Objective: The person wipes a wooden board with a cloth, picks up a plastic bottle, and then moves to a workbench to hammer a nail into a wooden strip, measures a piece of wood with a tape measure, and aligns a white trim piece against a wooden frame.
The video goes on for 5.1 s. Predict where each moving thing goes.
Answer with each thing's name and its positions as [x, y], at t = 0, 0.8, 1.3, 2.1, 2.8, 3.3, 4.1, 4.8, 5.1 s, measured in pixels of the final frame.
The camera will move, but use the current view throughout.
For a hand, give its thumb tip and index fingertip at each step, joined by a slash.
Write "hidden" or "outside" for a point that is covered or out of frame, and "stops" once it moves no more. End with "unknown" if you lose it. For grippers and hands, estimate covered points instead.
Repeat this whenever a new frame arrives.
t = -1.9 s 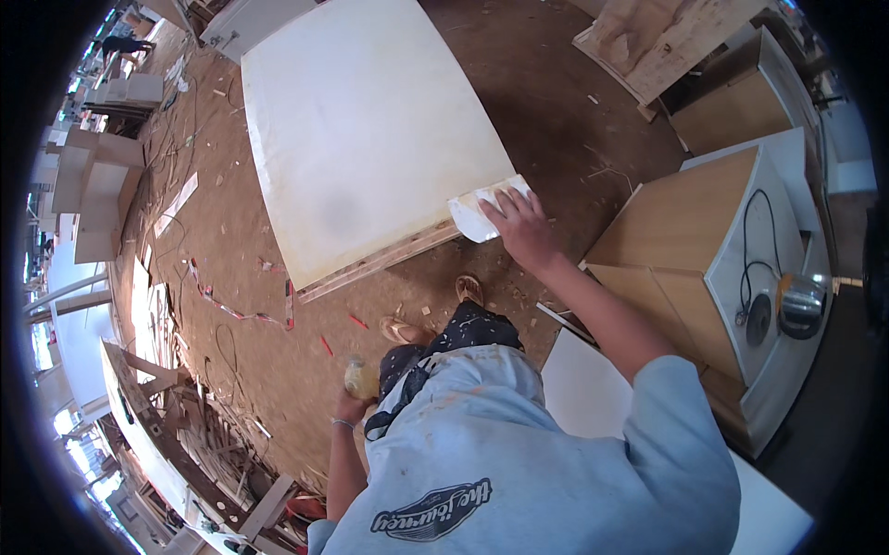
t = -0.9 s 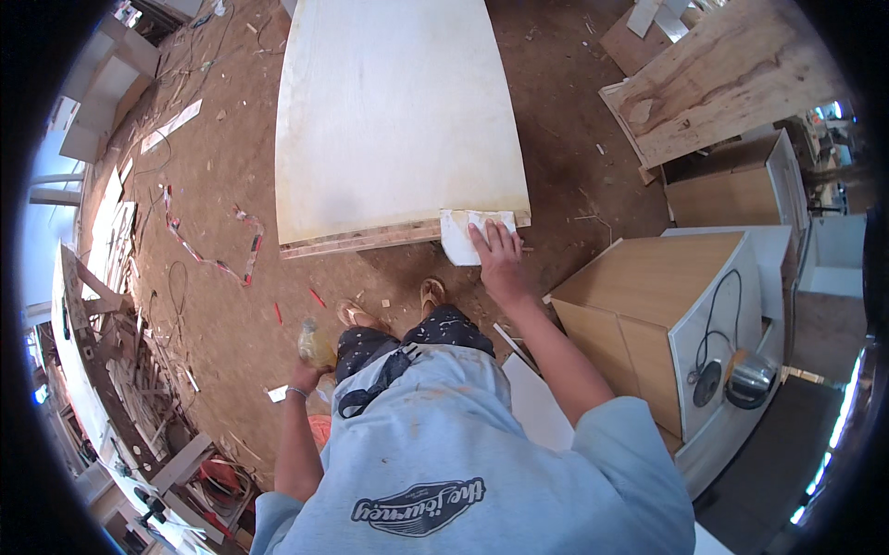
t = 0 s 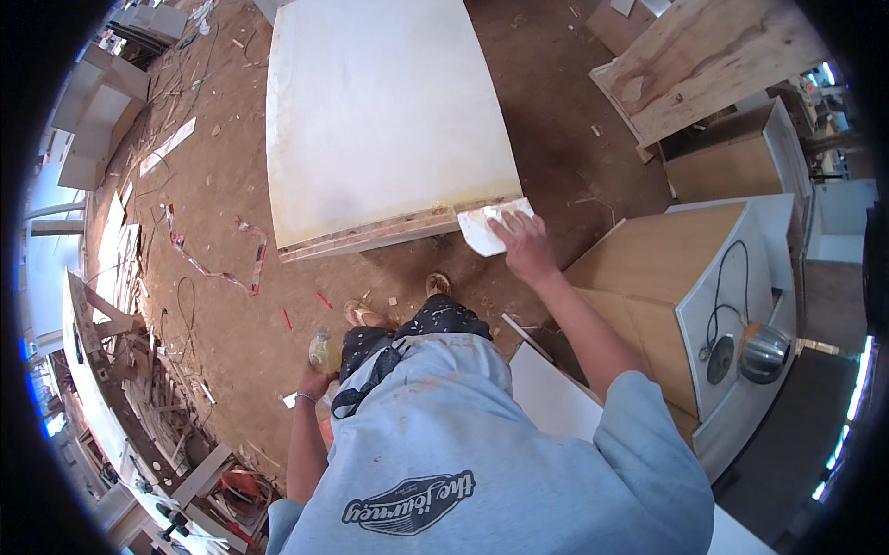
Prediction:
white glue-stained spreader card: [492, 226] [443, 226] [412, 243] [372, 269] [363, 270] [309, 278] [294, 275] [310, 280] [341, 275]
plastic bottle of yellow glue: [324, 352] [319, 357] [315, 357] [305, 373] [293, 366] [278, 363] stops
left hand: [341, 376]/[326, 353] [336, 380]/[320, 358] [336, 377]/[323, 358] [317, 393]/[309, 379] [304, 382]/[293, 366] [287, 382]/[278, 365] [288, 380]/[287, 371] [289, 382]/[281, 363] [289, 378]/[281, 358]
right hand: [511, 238]/[493, 220] [456, 236]/[442, 217] [427, 255]/[409, 231] [383, 280]/[368, 257] [375, 282]/[357, 264] [321, 292]/[302, 270] [305, 289]/[288, 266] [327, 291]/[308, 269] [356, 288]/[336, 266]

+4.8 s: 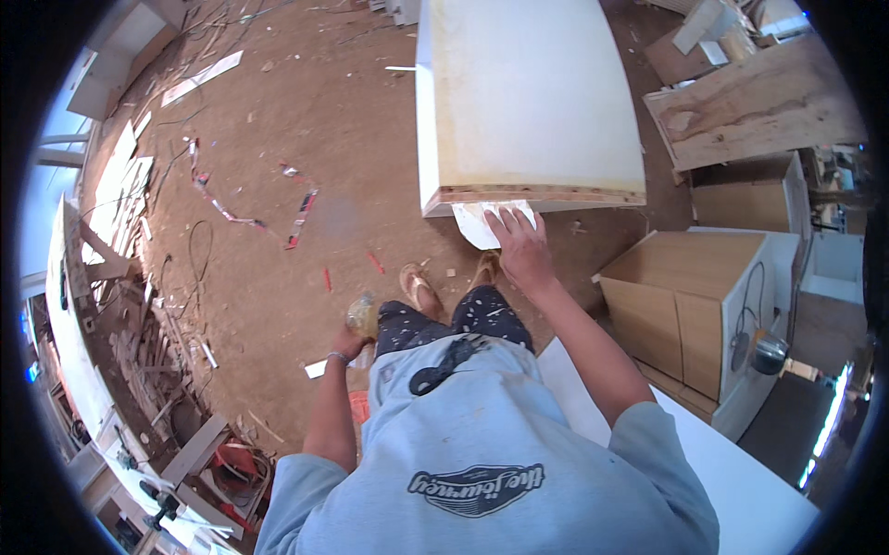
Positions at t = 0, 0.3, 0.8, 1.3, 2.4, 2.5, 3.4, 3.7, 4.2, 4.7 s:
white glue-stained spreader card: [490, 223] [524, 225] [502, 229] [574, 203] [705, 182] [712, 168] outside outside [183, 553] outside
plastic bottle of yellow glue: [361, 319] [369, 314] [379, 305] [379, 313] [453, 290] [503, 265] [332, 521] [292, 551] [236, 551] outside
left hand: [375, 342]/[362, 320] [379, 337]/[365, 314] [384, 330]/[369, 303] [384, 342]/[370, 315] [457, 317]/[411, 276] [505, 294]/[447, 250] [371, 461]/[301, 465] [318, 510]/[277, 512] [251, 516]/[242, 529] [237, 533]/[237, 539]
right hand: [509, 238]/[491, 212] [528, 241]/[514, 216] [502, 246]/[488, 222] [567, 226]/[555, 199] [656, 206]/[656, 173] [657, 186]/[649, 154] [306, 426]/[273, 460] [235, 476]/[228, 502] [179, 500]/[173, 512] [214, 532]/outside

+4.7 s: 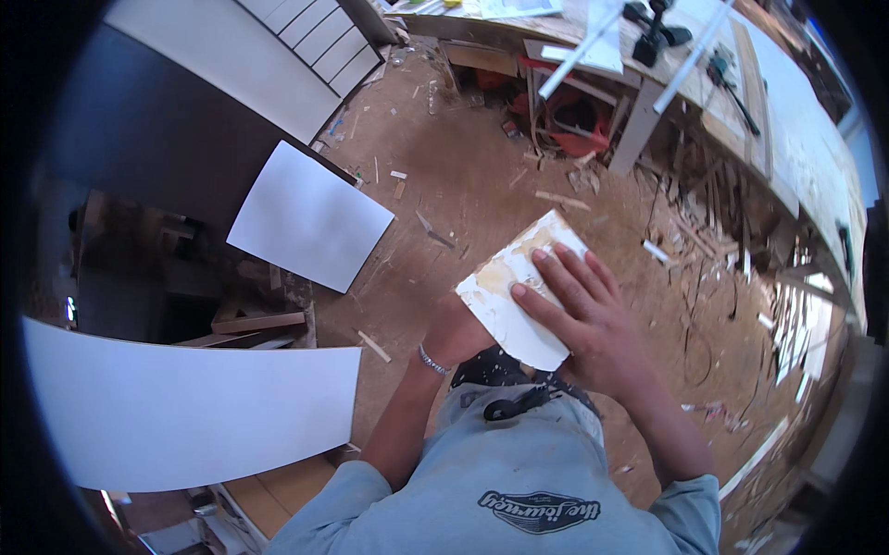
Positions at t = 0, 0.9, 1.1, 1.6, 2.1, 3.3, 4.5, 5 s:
white glue-stained spreader card: [525, 289] [343, 23] outside outside outside outside hidden hidden
plastic bottle of yellow glue: [409, 227] [375, 42] outside outside outside outside hidden hidden
left hand: [519, 313]/[517, 275] [375, 65]/[364, 65] [372, 13]/[357, 13] outside outside outside [542, 193]/[541, 190] [727, 456]/[719, 444]
right hand: [560, 350]/[518, 291] [516, 98]/[521, 104] [489, 72]/[492, 79] [472, 91]/[480, 98] [455, 77]/[466, 86] outside [476, 275]/[473, 270] [480, 325]/[483, 319]

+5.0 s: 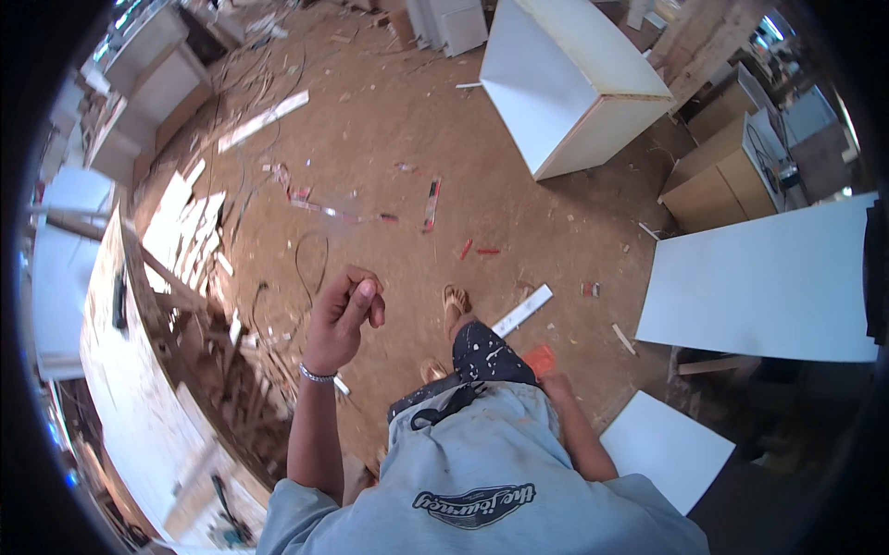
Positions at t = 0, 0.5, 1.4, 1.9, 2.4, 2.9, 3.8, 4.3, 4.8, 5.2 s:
left hand: [368, 279]/[376, 294] [362, 218]/[359, 224] [355, 96]/[352, 101] [394, 81]/[389, 87] [362, 93]/[358, 99] [359, 75]/[357, 80] outside outside [419, 25]/[412, 28] [483, 11]/[485, 15]
right hand: [541, 382]/[537, 386] [486, 240]/[486, 246] [454, 145]/[466, 161] [460, 143]/[464, 155] [458, 136]/[465, 149] [469, 121]/[468, 134] [500, 68]/[496, 72] [467, 58]/[466, 65] [430, 42]/[424, 47] [407, 70]/[401, 75]

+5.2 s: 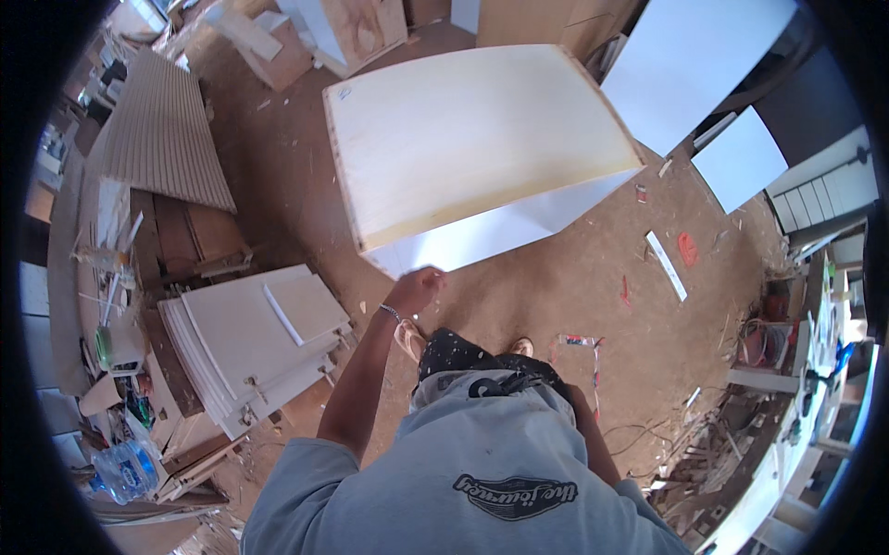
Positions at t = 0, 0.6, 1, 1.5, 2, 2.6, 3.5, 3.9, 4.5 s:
left hand: [433, 283]/[432, 277] [546, 202]/[529, 181] [627, 126]/[612, 110] [644, 159]/[624, 138] [655, 202]/[637, 185] [765, 169]/[763, 177] [831, 250]/[826, 261] [835, 251]/[827, 246] [835, 255]/[830, 251]
right hand: [556, 388]/[553, 393] [595, 417]/[590, 417] [650, 370]/[645, 371] [702, 322]/[696, 327] [730, 288]/[726, 289] [771, 228]/[767, 230] [836, 254]/[831, 261] [833, 245]/[824, 238] [841, 258]/[834, 249]

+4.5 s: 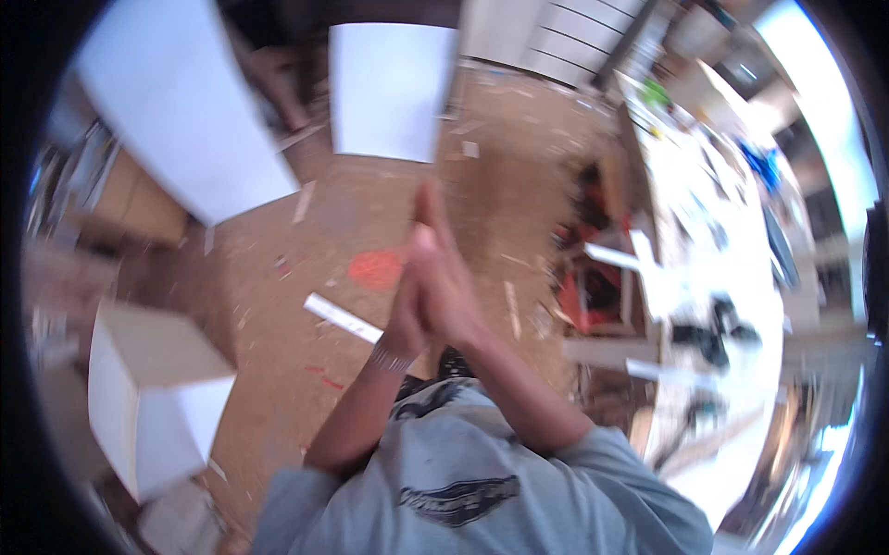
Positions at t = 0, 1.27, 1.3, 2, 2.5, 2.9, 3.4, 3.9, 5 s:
left hand: [393, 242]/[427, 205] [476, 496]/[451, 417] [480, 506]/[458, 423] [546, 333]/[525, 265] [270, 309]/[238, 296] [362, 554]/[361, 545] outside outside outside
right hand: [415, 233]/[435, 182] [483, 418]/[427, 353] [491, 412]/[432, 342] [601, 192]/[546, 153] [279, 249]/[245, 288] [277, 456]/[288, 448] [304, 494]/[306, 487] unknown

